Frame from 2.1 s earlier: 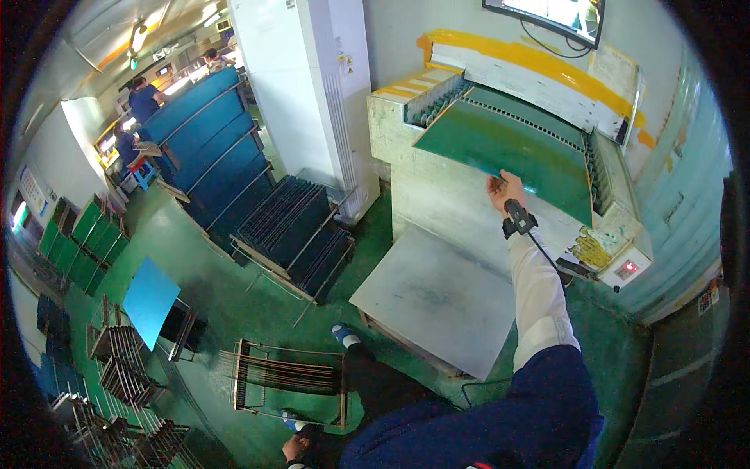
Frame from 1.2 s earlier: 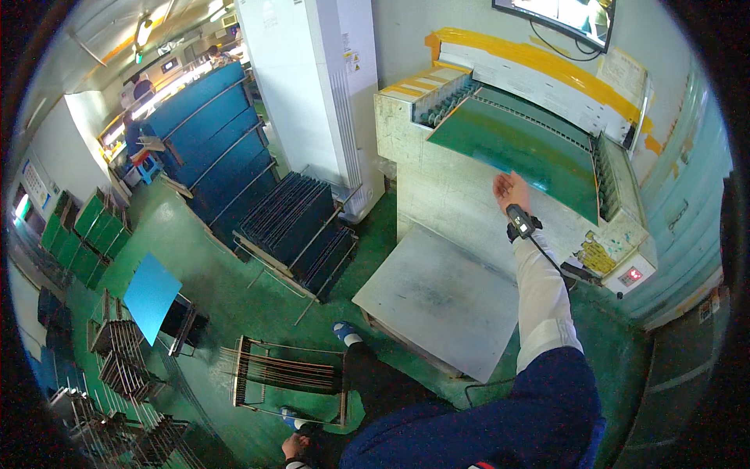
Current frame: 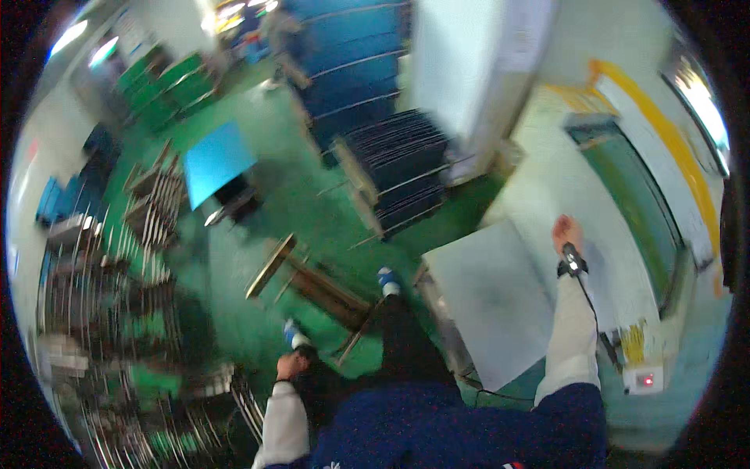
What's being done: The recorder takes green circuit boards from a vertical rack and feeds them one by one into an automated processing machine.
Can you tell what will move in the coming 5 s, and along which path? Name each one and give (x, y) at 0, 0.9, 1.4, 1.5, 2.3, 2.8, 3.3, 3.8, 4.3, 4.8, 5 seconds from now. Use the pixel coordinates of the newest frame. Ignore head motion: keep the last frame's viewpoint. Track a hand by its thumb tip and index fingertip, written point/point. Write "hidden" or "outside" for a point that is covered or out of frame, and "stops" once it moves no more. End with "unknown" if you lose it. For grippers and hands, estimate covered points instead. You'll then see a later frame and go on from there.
green circuit board: hidden hidden (319, 275) (317, 274) (314, 269) (311, 272) (317, 247) (436, 215) (596, 218) (615, 247) (611, 242)
left hand: (306, 363)/(299, 361) (296, 354)/(300, 357) (288, 356)/(296, 361) (288, 356)/(295, 360) (285, 355)/(293, 359) (286, 354)/(293, 358) (296, 355)/(301, 358) (297, 353)/(300, 358) (302, 353)/(298, 355) (303, 360)/(295, 356) (304, 362)/(296, 357)
right hand: (568, 218)/(564, 219) (371, 248)/(376, 257) (330, 277)/(339, 281) (329, 278)/(338, 282) (325, 276)/(330, 276) (325, 276)/(331, 275) (350, 243)/(355, 242) (502, 226)/(496, 219) (598, 280)/(597, 270) (597, 280)/(592, 282) (588, 272)/(582, 274)

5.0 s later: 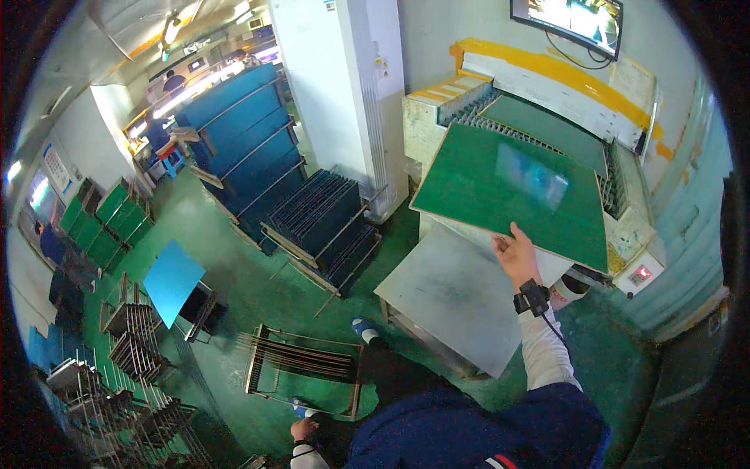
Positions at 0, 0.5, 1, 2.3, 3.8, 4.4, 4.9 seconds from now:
green circuit board: (516, 190) (522, 181) (525, 174) (528, 169) (536, 157) stops
right hand: (512, 226)/(508, 232) (507, 208)/(501, 211) (513, 198)/(505, 200) (515, 190)/(510, 192) (527, 181)/(522, 179) (527, 180)/(519, 181) (528, 175)/(520, 175)

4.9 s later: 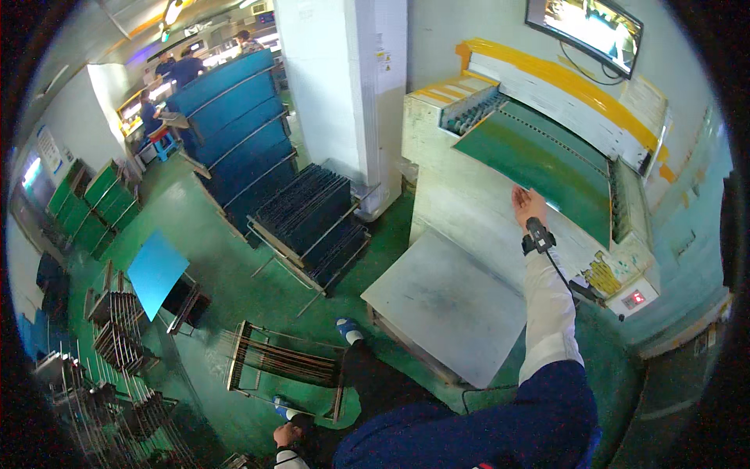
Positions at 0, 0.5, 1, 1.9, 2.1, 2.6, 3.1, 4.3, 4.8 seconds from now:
green circuit board: (544, 168) (534, 171) (572, 149) stops
green circuit board: hidden hidden hidden (283, 344) (283, 344) (277, 344) (277, 343) (322, 237) (472, 172)
left hand: (299, 429)/(293, 431) (293, 424)/(294, 426) (294, 423)/(298, 428) (283, 424)/(288, 427) (283, 428)/(289, 430) (280, 428)/(287, 430) (280, 427)/(286, 429) (292, 421)/(299, 426) (293, 419)/(298, 424)
right hand: (531, 189)/(523, 188) (536, 184)/(528, 183) (472, 198)/(463, 202) (296, 326)/(304, 331) (288, 342)/(298, 342) (281, 345)/(291, 348) (287, 347)/(292, 345) (392, 224)/(383, 223) (490, 229)/(484, 222)

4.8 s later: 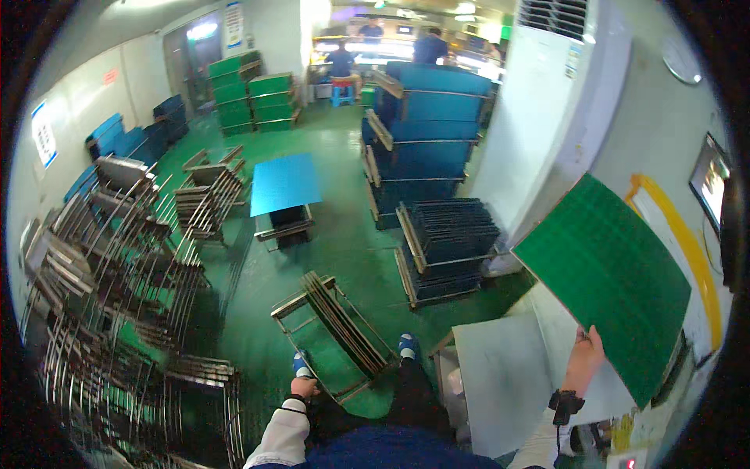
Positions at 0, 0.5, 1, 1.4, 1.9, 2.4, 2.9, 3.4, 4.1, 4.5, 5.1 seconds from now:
green circuit board: (609, 281) (630, 339) (620, 335) (619, 333) (621, 331) (625, 328) (627, 325) (629, 324) (632, 321) stops
right hand: (596, 330)/(595, 323) (597, 359)/(598, 356) (595, 357)/(592, 357) (594, 354)/(592, 354) (598, 350)/(595, 349) (606, 343)/(603, 343) (609, 341)/(607, 340) (611, 339)/(609, 339) (616, 336)/(612, 336) (618, 334)/(615, 336) (622, 332)/(618, 334)

